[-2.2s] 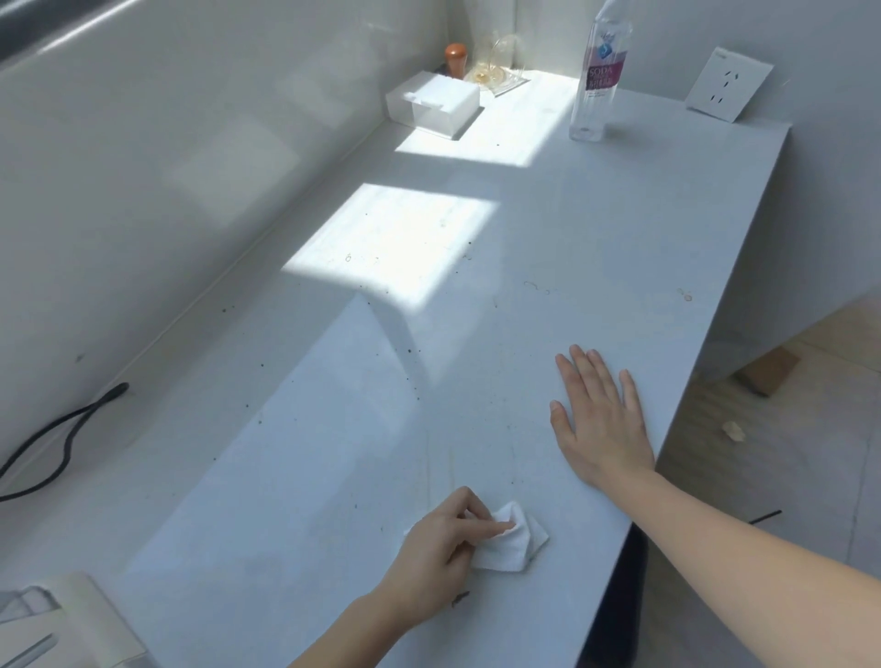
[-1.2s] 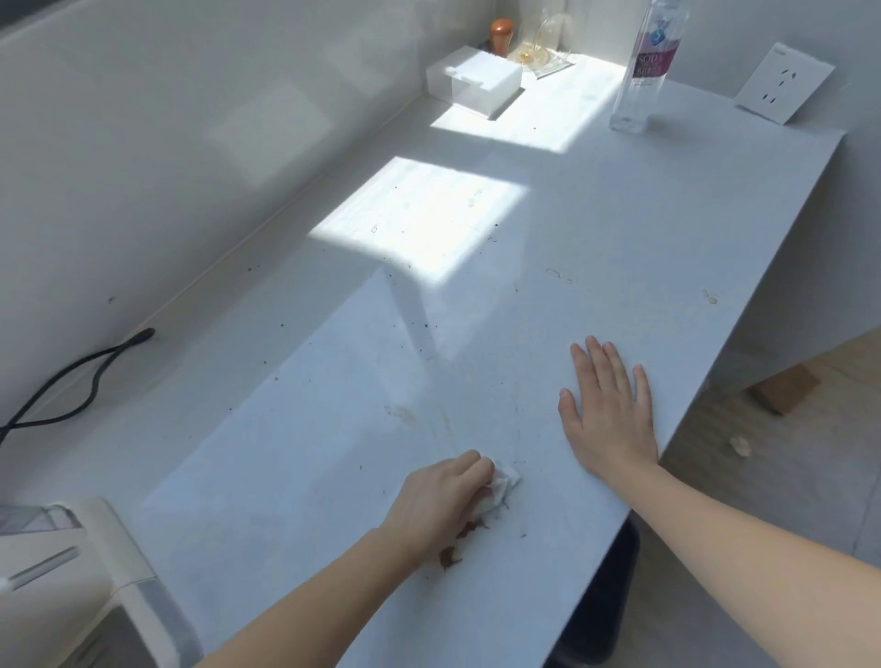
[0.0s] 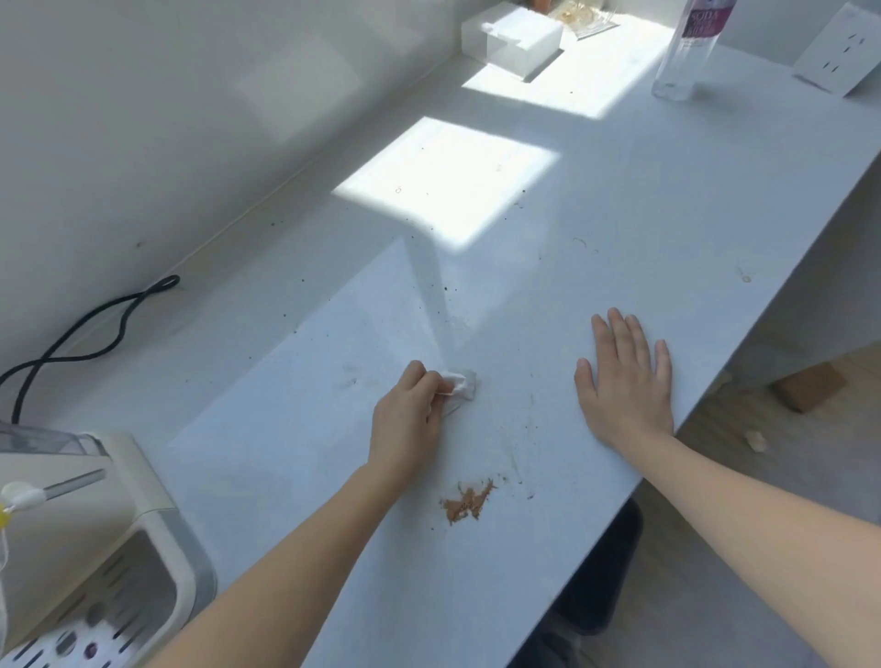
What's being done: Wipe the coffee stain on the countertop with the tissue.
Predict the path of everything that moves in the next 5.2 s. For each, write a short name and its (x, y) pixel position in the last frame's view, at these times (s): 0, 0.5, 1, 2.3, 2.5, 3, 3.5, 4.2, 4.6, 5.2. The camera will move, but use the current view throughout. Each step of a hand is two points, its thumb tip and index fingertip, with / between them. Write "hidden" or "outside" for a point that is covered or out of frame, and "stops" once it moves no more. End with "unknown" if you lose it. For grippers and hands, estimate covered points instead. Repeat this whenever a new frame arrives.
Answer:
crumpled white tissue: (456, 388) (507, 474) (376, 383) (319, 438) (352, 421) (476, 423) (502, 425) (534, 473) (526, 520) (435, 520)
left hand: (435, 397)/(442, 396) (480, 475)/(497, 473) (364, 394)/(366, 391) (292, 428)/(291, 410) (333, 425)/(333, 414) (450, 444)/(455, 430) (478, 425)/(494, 419) (508, 470)/(529, 462) (506, 519)/(520, 507) (422, 519)/(422, 505)

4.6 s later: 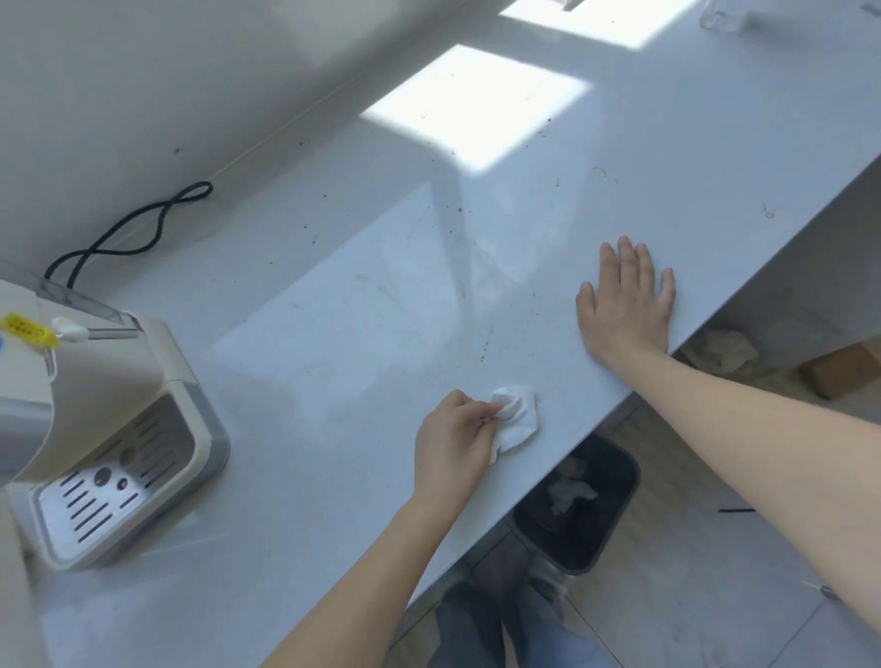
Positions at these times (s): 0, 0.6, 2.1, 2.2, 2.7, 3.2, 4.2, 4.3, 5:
crumpled white tissue: (512, 419) (428, 412) (486, 422) (459, 423) (353, 409) (478, 424) (289, 467) (255, 451) (325, 450)
left hand: (493, 416)/(508, 408) (415, 408)/(417, 398) (469, 437)/(473, 419) (446, 428)/(449, 416) (343, 428)/(344, 411) (467, 438)/(467, 427) (276, 466)/(252, 449) (254, 454)/(228, 443) (301, 444)/(305, 439)

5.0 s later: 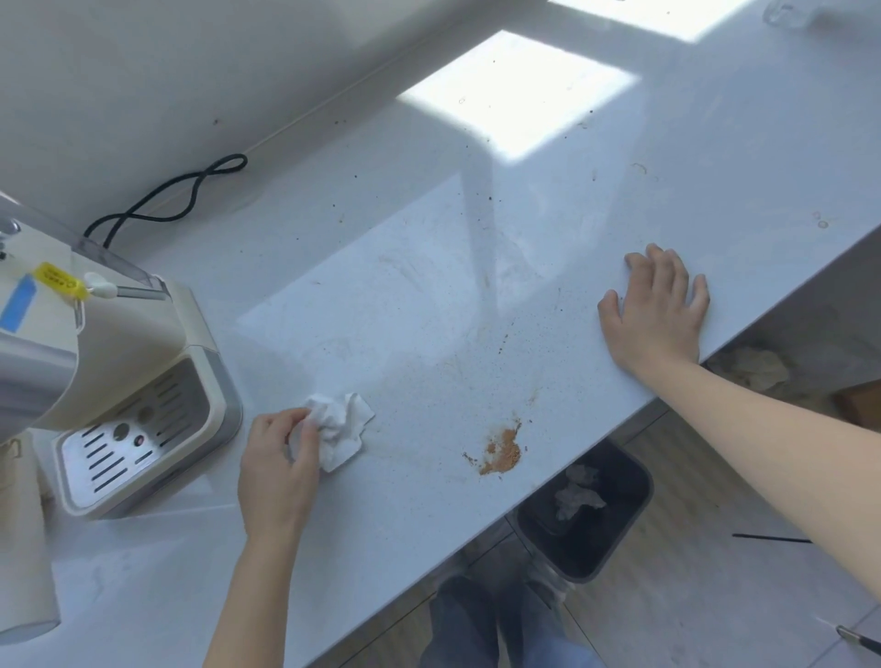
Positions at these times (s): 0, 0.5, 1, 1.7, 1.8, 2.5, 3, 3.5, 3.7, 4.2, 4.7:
crumpled white tissue: (335, 427) (336, 429) (340, 407) (390, 397) (429, 395) (486, 290) (561, 388) (496, 409) (491, 433) (501, 437) (533, 442)
left hand: (311, 419)/(316, 414) (316, 431)/(319, 429) (319, 411)/(321, 416) (369, 403)/(370, 406) (405, 398)/(407, 403) (465, 281)/(468, 288) (546, 362)/(542, 366) (475, 400)/(476, 410) (468, 425)/(467, 438) (479, 433)/(483, 443) (511, 432)/(511, 448)
right hand: (616, 293)/(636, 260) (617, 293)/(636, 261) (617, 292)/(636, 259) (590, 299)/(592, 256) stops

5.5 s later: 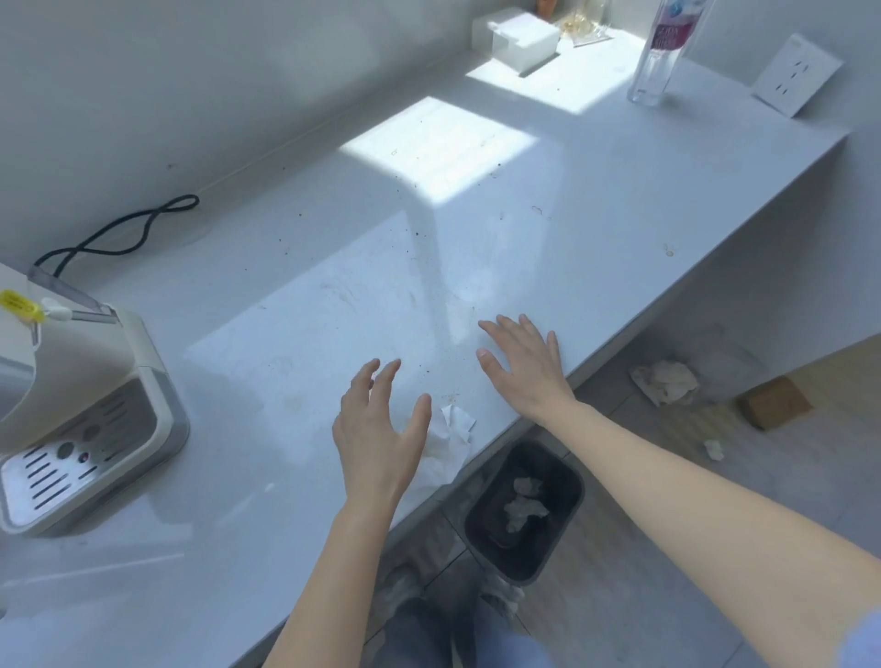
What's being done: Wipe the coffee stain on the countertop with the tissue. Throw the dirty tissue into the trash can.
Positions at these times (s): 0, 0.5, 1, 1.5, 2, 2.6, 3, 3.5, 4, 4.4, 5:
gray plastic trash can: (524, 510) (524, 510) (524, 510) (524, 510) (526, 505) (536, 520) (586, 551) (588, 565) (535, 555) (510, 543) (504, 538)
left hand: (421, 392)/(400, 360) (511, 378)/(483, 309) (592, 513)/(579, 447) (518, 534)/(499, 498) (494, 497)/(475, 483) (493, 493)/(490, 489) (521, 501)/(511, 507) (502, 502)/(504, 514) (428, 461)/(434, 460) (415, 438)/(411, 431) (406, 439)/(419, 444)
right hand: (483, 348)/(483, 320) (514, 403)/(528, 352) (606, 525)/(629, 479) (561, 560)/(575, 530) (541, 539)/(567, 525) (567, 551)/(579, 554) (651, 584)/(662, 599) (673, 612)/(676, 615) (608, 583)/(616, 607) (578, 565)/(578, 579) (566, 571)/(570, 581)

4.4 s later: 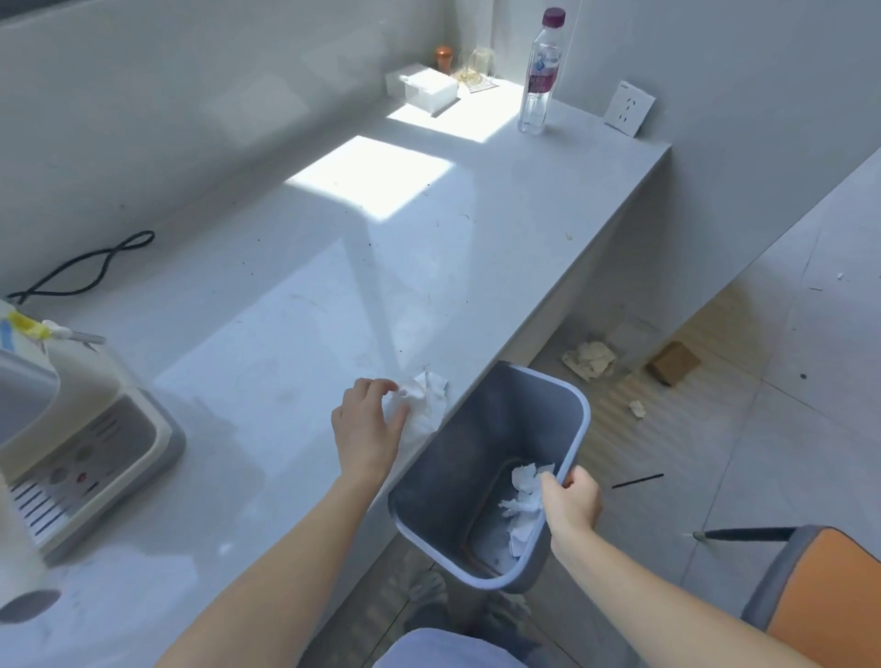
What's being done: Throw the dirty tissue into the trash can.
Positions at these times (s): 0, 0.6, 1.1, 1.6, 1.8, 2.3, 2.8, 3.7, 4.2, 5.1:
crumpled white tissue: (418, 401) (424, 401) (447, 423) (461, 440) (411, 388) (385, 375) (461, 422) (392, 410) (395, 409) (453, 391)
left hand: (403, 398)/(398, 394) (394, 404)/(405, 407) (419, 432)/(426, 435) (432, 439)/(434, 450) (387, 395)/(391, 395) (380, 379)/(378, 386) (449, 430)/(458, 426) (400, 429)/(401, 422) (401, 420)/(398, 417) (444, 406)/(456, 396)

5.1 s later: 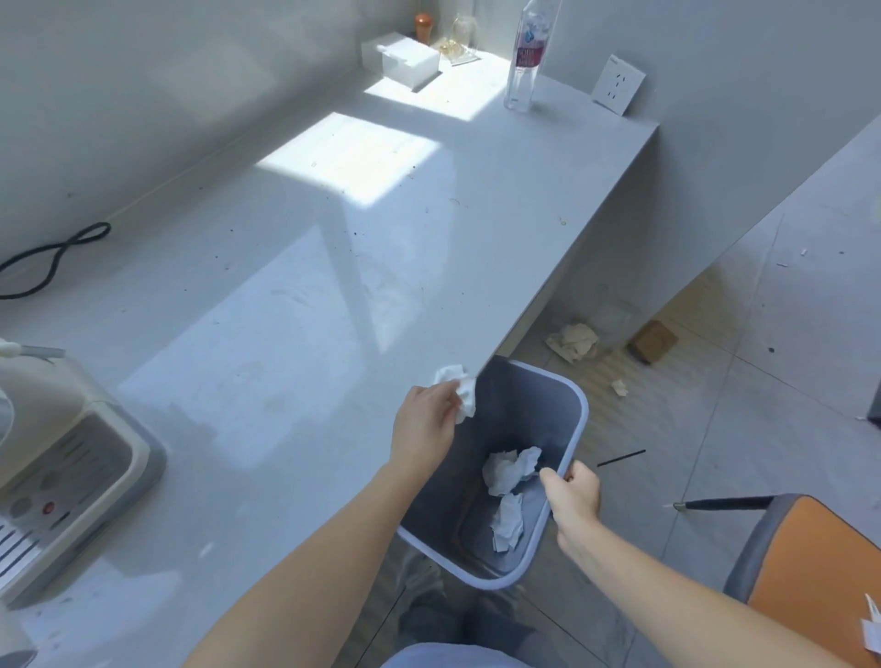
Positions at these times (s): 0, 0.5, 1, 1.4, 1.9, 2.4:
crumpled white tissue: (456, 390) (484, 453) (501, 492) (515, 503) (515, 479) (482, 487)
gray plastic trash can: (496, 471) (495, 471) (494, 482) (521, 497) (524, 486) (488, 501)
left hand: (448, 407)/(459, 395) (467, 456)/(476, 455) (486, 494)/(479, 443) (466, 478)/(459, 433) (464, 475)/(477, 473) (454, 490)/(450, 482)
right hand: (543, 475)/(546, 474) (543, 480)/(548, 484) (548, 481)/(552, 484) (583, 500)/(586, 495) (575, 505)/(584, 503) (522, 527)/(522, 522)

